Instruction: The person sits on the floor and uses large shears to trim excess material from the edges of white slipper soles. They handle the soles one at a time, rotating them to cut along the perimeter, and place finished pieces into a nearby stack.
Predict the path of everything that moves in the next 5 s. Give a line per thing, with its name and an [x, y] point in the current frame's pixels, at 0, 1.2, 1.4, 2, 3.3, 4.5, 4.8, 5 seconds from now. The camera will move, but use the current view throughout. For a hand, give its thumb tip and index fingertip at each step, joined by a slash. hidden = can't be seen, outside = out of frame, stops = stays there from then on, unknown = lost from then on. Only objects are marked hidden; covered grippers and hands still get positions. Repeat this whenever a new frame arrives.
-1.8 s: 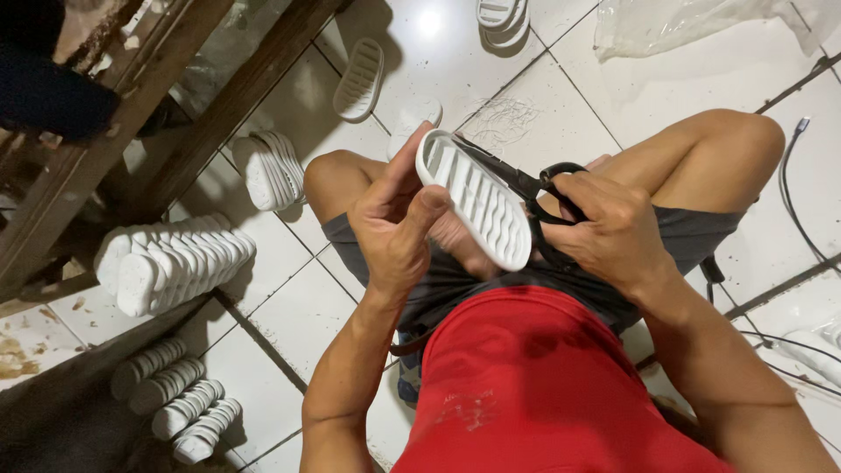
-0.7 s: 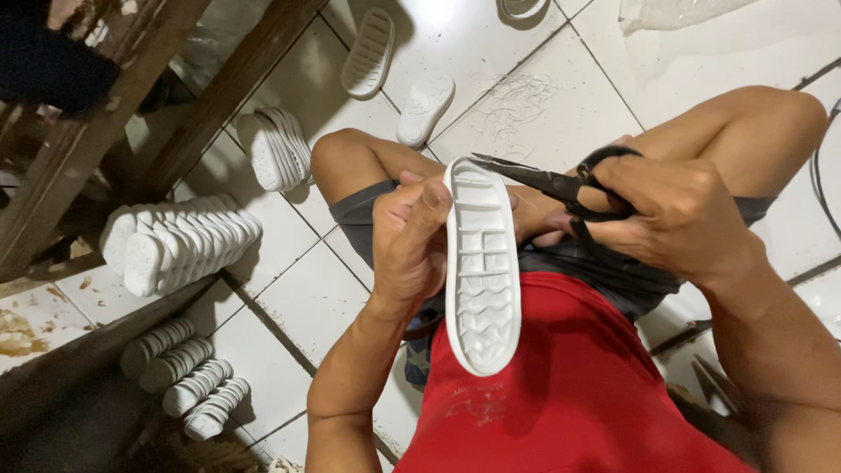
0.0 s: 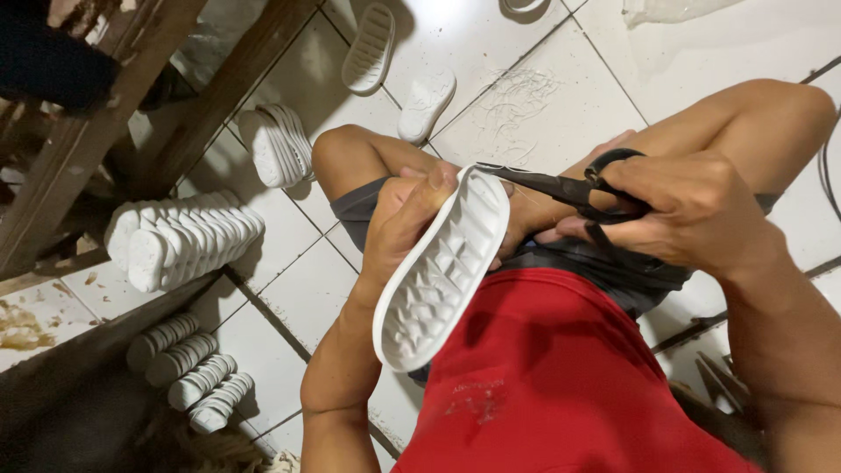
white slipper sole: [442, 268] [402, 213] [407, 196] [436, 172] [497, 190] [491, 263] [475, 261] [479, 266]
left hand: [442, 173]/[493, 205] [493, 233]/[426, 135] [485, 238]/[414, 133] [495, 250]/[458, 149] [445, 204]/[440, 113] [451, 207]/[489, 175] [442, 199]/[494, 190] [443, 202]/[489, 207]
right hand: [570, 229]/[617, 198] [572, 243]/[572, 241] [572, 234]/[582, 235] [574, 239]/[574, 242] [583, 228]/[617, 206] [576, 225]/[620, 192] [589, 214]/[628, 190] [599, 197]/[629, 194]

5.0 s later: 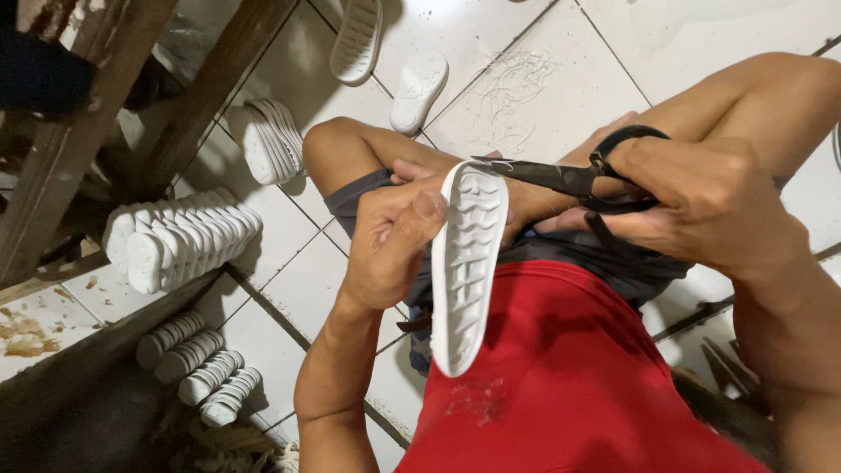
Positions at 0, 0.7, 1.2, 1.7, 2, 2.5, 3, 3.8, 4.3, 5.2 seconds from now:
large black shears: [578, 181] [584, 190] [585, 169] [582, 155] [557, 125] [568, 193] [568, 192] [543, 191] [569, 173] [570, 21]
white slipper sole: [468, 265] [445, 272] [476, 219] [488, 248] [475, 204] [361, 209] [390, 232] [441, 217] [438, 167] outside
left hand: [427, 202]/[477, 204] [437, 180]/[486, 211] [428, 150]/[504, 178] [475, 147]/[541, 181] [513, 238]/[460, 140] [452, 237]/[375, 136] [479, 260]/[401, 145] [493, 286]/[485, 198] [432, 147]/[469, 136] [451, 113]/[430, 86]
right hand: [595, 188]/[626, 184] [585, 236]/[637, 194] [592, 195]/[635, 161] [559, 206]/[552, 187] [541, 165]/[546, 180] [559, 253]/[581, 204] [554, 233]/[591, 219] [554, 214]/[574, 202] [558, 207]/[555, 198] [534, 37]/[525, 52]

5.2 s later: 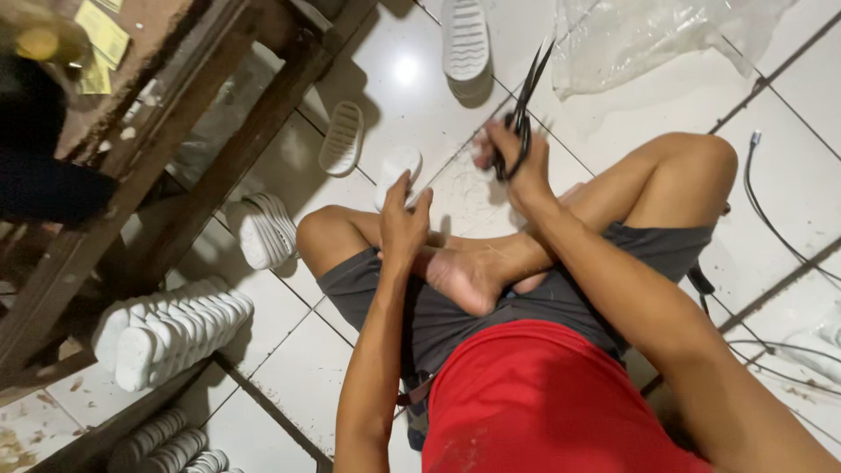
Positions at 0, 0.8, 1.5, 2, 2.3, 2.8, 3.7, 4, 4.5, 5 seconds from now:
large black shears: [519, 116] [518, 226] [509, 227] [518, 221] [527, 224] [539, 227] [550, 229] [542, 214] [543, 238] [542, 244]
white slipper sole: [397, 176] [393, 192] [443, 225] [458, 265] [455, 285] [445, 307] [470, 280] [457, 291] [377, 254] [418, 248]
left hand: [429, 192]/[409, 171] [337, 199]/[334, 147] [413, 242]/[399, 177] [423, 257]/[439, 201] [420, 258]/[460, 248] [418, 243]/[451, 275] [418, 221]/[490, 240] [471, 237]/[499, 223] [447, 292]/[389, 207] [470, 306]/[445, 224]
right hand: [492, 129]/[487, 140] [517, 266]/[524, 229] [519, 251]/[536, 233] [522, 246]/[552, 227] [528, 256]/[564, 226] [553, 235]/[573, 219] [558, 249]/[592, 224] [526, 258]/[518, 242] [540, 288]/[558, 240] [544, 276]/[567, 262]

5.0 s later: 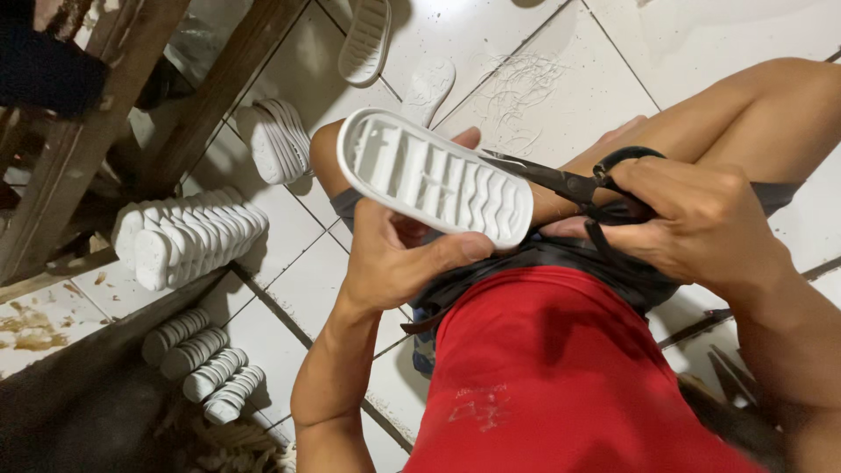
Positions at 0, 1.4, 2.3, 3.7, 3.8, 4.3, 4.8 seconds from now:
large black shears: [578, 189] [552, 195] [570, 190] [579, 203] [580, 202] [547, 204] [554, 169]
white slipper sole: [434, 179] [480, 199] [480, 280] [411, 246] [401, 230] [462, 226] [468, 170]
left hand: [484, 251]/[468, 154] [449, 217]/[419, 131] [431, 223]/[469, 189] [487, 251]/[436, 153] [486, 250]/[438, 157] [491, 294]/[489, 199] [487, 181]/[487, 146]
right hand: [574, 226]/[604, 213] [563, 220]/[579, 203] [587, 209]/[611, 184] [564, 250]/[618, 247] [567, 248]/[612, 244] [559, 222]/[578, 213] [530, 207]/[523, 194]

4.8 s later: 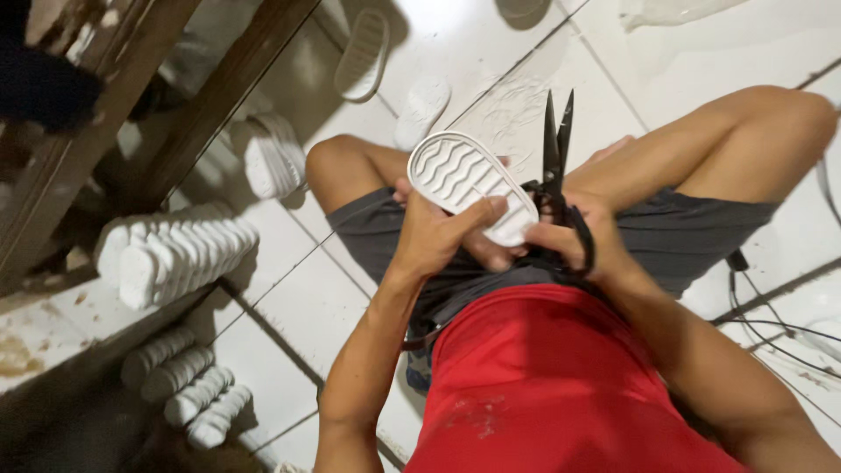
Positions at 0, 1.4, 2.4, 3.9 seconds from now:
large black shears: [553, 187] [557, 151] [547, 189] [575, 214]
white slipper sole: [472, 188] outside hidden hidden
white slipper sole: [422, 110] [479, 142] [493, 214] [437, 305]
left hand: [490, 198]/[488, 164] [425, 128]/[422, 68] [450, 208]/[436, 142] [441, 217]/[476, 231]
right hand: [530, 224]/[522, 210] [537, 179]/[535, 180] [563, 210]/[584, 199] [581, 243]/[611, 203]

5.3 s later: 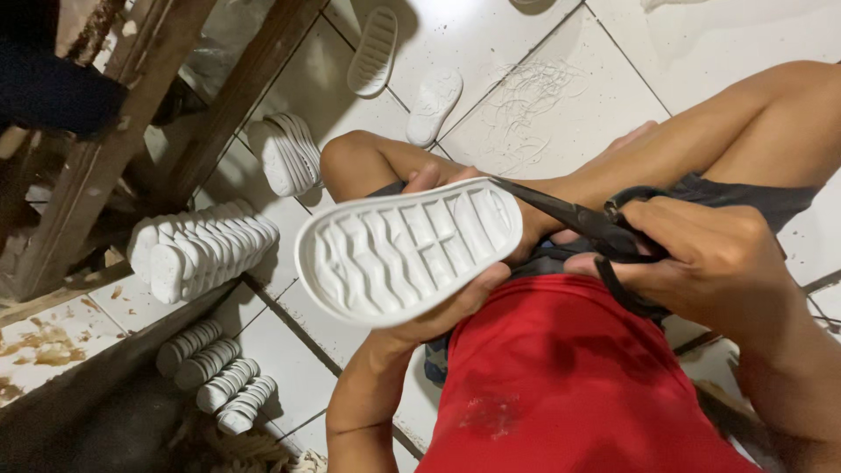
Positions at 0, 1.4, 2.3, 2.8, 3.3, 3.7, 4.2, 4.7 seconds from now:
large black shears: [594, 226] [588, 177] [575, 206] [579, 202] [594, 204] [596, 203] stops
white slipper sole: [409, 251] [510, 209] [508, 231] [506, 270] [490, 289] [487, 294] [460, 296] [469, 250]
left hand: [501, 269]/[445, 182] [457, 237]/[455, 128] [456, 245]/[456, 165] [443, 250]/[479, 189] [445, 239]/[492, 202] [449, 231]/[493, 231] [445, 209]/[505, 232] [427, 181]/[506, 190]
right hand: [576, 270]/[643, 254] [574, 237]/[582, 224] [590, 218]/[623, 223] [564, 238]/[616, 216] [596, 240]/[638, 199] [599, 249]/[654, 205] [607, 249]/[648, 200] [597, 240]/[642, 198]

